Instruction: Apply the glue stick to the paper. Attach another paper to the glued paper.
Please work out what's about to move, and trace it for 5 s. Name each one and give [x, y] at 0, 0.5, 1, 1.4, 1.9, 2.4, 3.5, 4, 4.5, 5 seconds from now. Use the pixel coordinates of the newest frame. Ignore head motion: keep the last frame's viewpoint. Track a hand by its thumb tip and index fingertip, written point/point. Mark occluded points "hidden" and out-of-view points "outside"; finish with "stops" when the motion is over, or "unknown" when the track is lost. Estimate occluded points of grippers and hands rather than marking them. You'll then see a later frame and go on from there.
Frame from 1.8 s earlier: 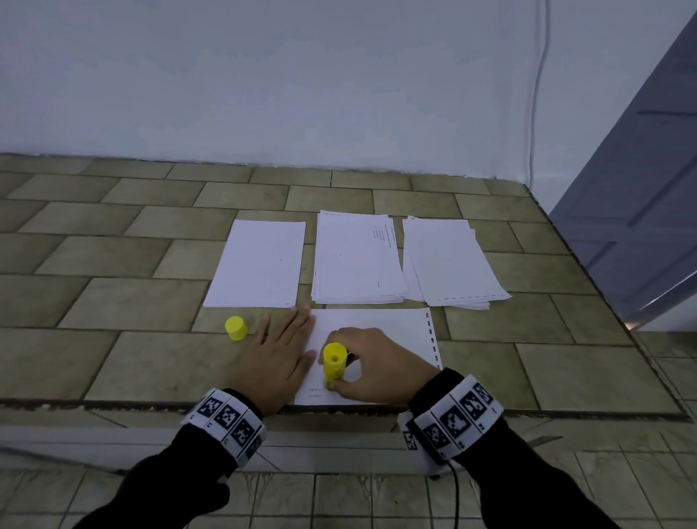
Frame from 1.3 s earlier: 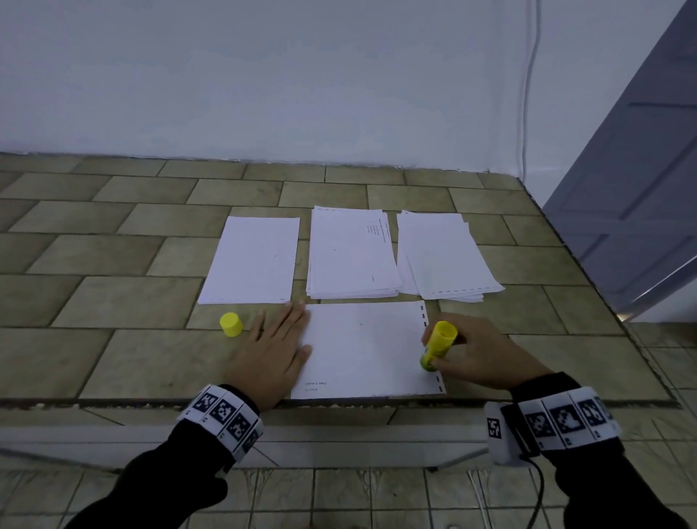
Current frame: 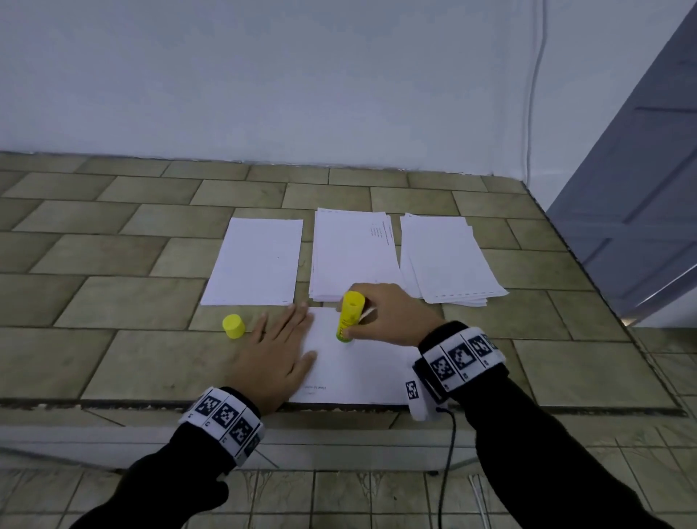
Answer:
yellow glue stick: [350, 315] [374, 346] [394, 316] [431, 361] [431, 297] [458, 314] [502, 296] stops
white perforated paper sheet: [451, 259] [451, 259] [451, 259] [451, 259] [451, 259] [451, 259] [451, 259] [442, 251] [402, 217] [344, 314]
left hand: [316, 350]/[311, 310] [332, 372]/[311, 311] [330, 372]/[307, 309] [328, 371]/[305, 310] [329, 372]/[306, 310] [329, 372]/[306, 308] [324, 360]/[306, 309] [323, 359]/[310, 310] [320, 354]/[308, 305] [292, 304]/[292, 278]
right hand: [343, 333]/[346, 318] [361, 364]/[355, 345] [382, 328]/[387, 323] [408, 376]/[409, 364] [416, 310]/[420, 301] [454, 318]/[460, 314] [426, 285]/[436, 269] [431, 291]/[443, 280] [409, 255]/[417, 242] [395, 346]/[385, 319]

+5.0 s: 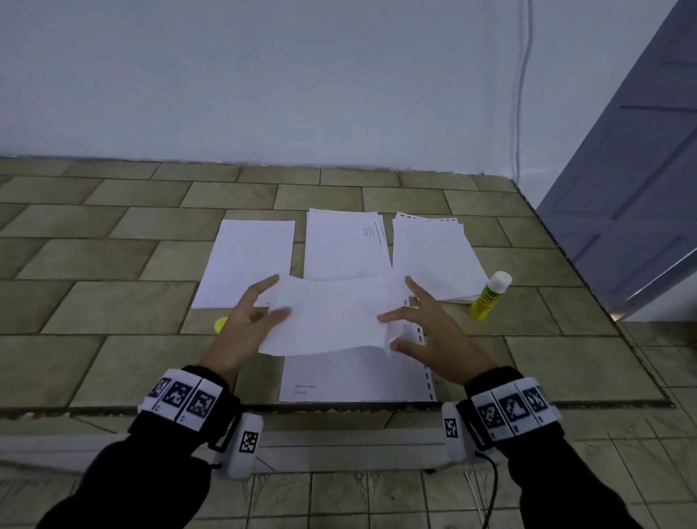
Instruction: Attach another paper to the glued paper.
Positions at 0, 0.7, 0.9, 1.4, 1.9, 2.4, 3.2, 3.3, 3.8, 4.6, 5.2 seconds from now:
white perforated paper sheet: [335, 314] [356, 344] [358, 351] stops
left hand: [285, 306]/[284, 280] [306, 344]/[315, 328] [307, 347]/[313, 331] [307, 354]/[312, 337] [308, 356]/[312, 339] [306, 360]/[303, 336] [316, 346]/[300, 326] [318, 345]/[300, 324] [315, 345]/[301, 323] stops
right hand: [388, 345]/[378, 319] [414, 366]/[408, 337] [417, 372]/[409, 340] [418, 376]/[411, 343] [416, 377]/[411, 345] [416, 377]/[408, 342] [308, 360]/[320, 331] [336, 350]/[350, 324] [349, 344]/[365, 320] [338, 341]/[352, 311] [401, 330]/[412, 299]

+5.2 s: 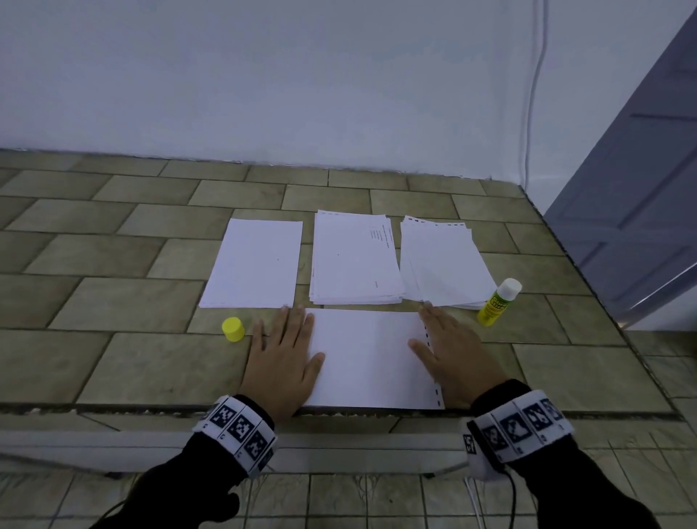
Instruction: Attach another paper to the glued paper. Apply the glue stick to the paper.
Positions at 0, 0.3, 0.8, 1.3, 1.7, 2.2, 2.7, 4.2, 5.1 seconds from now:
yellow glue stick: [499, 302] [499, 302] [499, 302] [499, 302] [499, 302] [499, 302] hidden [484, 300] [438, 297]
white perforated paper sheet: [368, 359] [368, 359] [371, 360] [368, 274] [355, 253] stops
white perforated paper sheet: [255, 263] [255, 263] [255, 263] [255, 263] [255, 263] [255, 263] [255, 263] [312, 214] [362, 359]
left hand: [320, 353]/[306, 328] [341, 370]/[310, 315] [342, 373]/[312, 315] [337, 366]/[297, 307] [338, 366]/[302, 309] [336, 363]/[303, 310] [328, 329]/[311, 309] [303, 256]/[303, 240] [330, 366]/[318, 319]
right hand: [408, 335]/[419, 304] [404, 340]/[400, 307] [425, 310]/[413, 309] [438, 251]/[423, 254] [395, 275]/[397, 268] [387, 280]/[390, 270] [466, 274]/[488, 247] [478, 304]/[491, 286] [428, 302]/[437, 279]

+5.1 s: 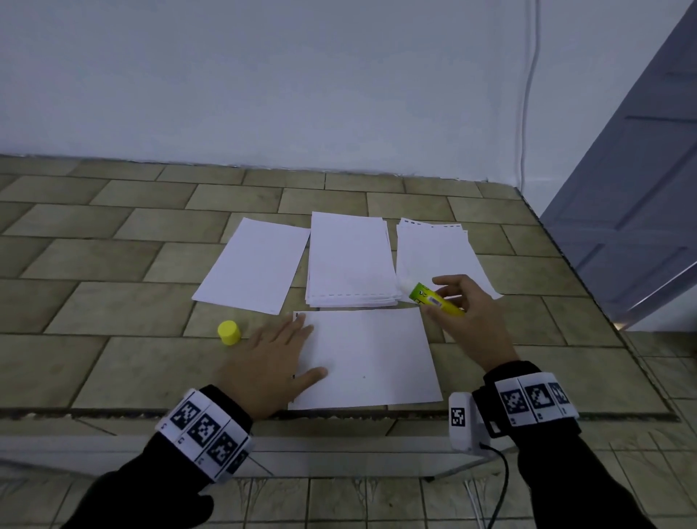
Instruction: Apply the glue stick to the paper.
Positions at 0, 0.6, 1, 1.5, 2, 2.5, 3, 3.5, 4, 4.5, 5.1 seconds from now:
yellow glue stick: [433, 299] [347, 292] [311, 292] [334, 292] [424, 294] [322, 326] [372, 323] [407, 326] [310, 360] [406, 360] [381, 355]
left hand: [325, 369]/[314, 322] [327, 371]/[302, 318] [328, 376]/[300, 317] [326, 375]/[300, 317] [326, 375]/[301, 318] [330, 381]/[306, 320] [328, 379]/[303, 326] [329, 383]/[306, 322] [328, 387]/[306, 331] [329, 395]/[303, 320] [326, 393]/[303, 322]
right hand: [423, 304]/[432, 281] [338, 306]/[346, 300] [305, 307]/[314, 302] [328, 307]/[337, 300] [416, 302]/[425, 299] [315, 340]/[327, 336] [368, 331]/[380, 332] [393, 335]/[404, 332] [305, 371]/[311, 360] [398, 371]/[399, 365] [372, 369]/[373, 351]

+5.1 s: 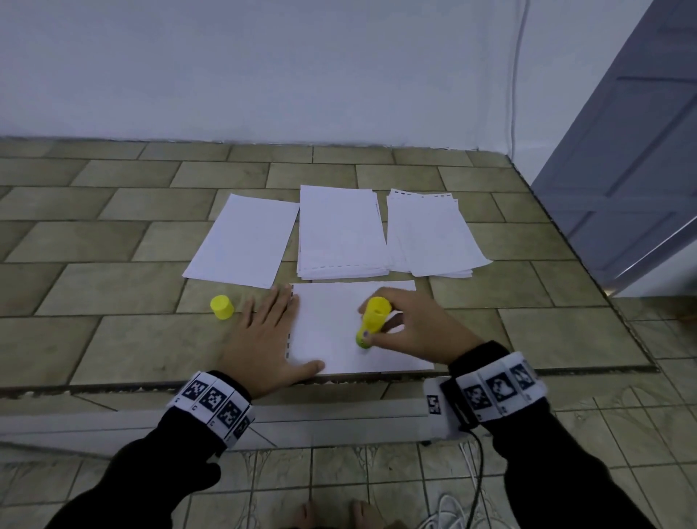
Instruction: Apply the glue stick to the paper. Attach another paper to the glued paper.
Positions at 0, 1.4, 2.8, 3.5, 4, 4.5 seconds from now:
yellow glue stick: [372, 321] [349, 317] [412, 311] [420, 263] [467, 264] [496, 263]
right hand: [364, 334]/[365, 318] [351, 351]/[350, 334] [408, 341]/[401, 323] [414, 281]/[417, 253] [462, 277]/[477, 262] [478, 285]/[502, 297]

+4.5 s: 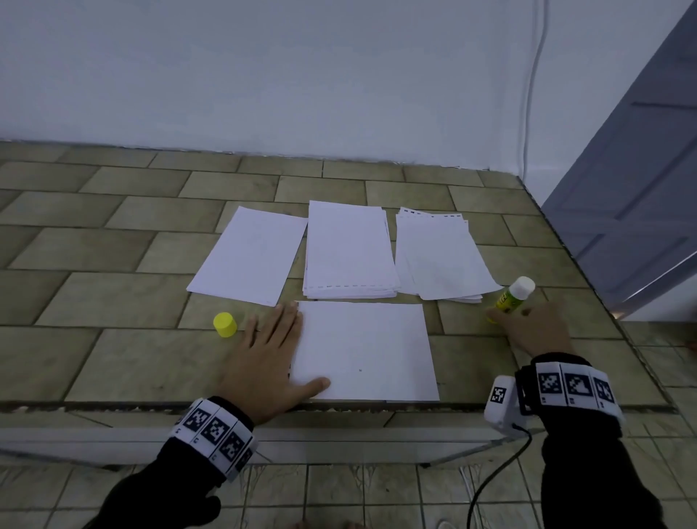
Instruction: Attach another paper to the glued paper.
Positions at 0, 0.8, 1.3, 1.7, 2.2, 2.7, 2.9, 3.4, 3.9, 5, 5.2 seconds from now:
white perforated paper sheet: [445, 256] [439, 252] [410, 234] [353, 327] [365, 327] [361, 349] [362, 348] [363, 348] [362, 350] stops
left hand: [326, 375]/[300, 317] [322, 366]/[297, 310] [316, 356]/[296, 300] [280, 290]/[281, 269] [300, 329]/[313, 315] [305, 344]/[312, 328] [305, 347]/[314, 331] [307, 351]/[314, 337] [306, 354]/[312, 339] [317, 344]/[308, 315] [316, 343]/[306, 314]
right hand: [489, 311]/[513, 326] [428, 291]/[454, 276] [419, 266]/[430, 249] [393, 343]/[392, 312] [432, 337]/[418, 324] [415, 362]/[415, 340] [416, 363]/[416, 340] [422, 367]/[419, 341] [422, 366]/[418, 341] [328, 357]/[341, 328] [391, 343]/[404, 307]

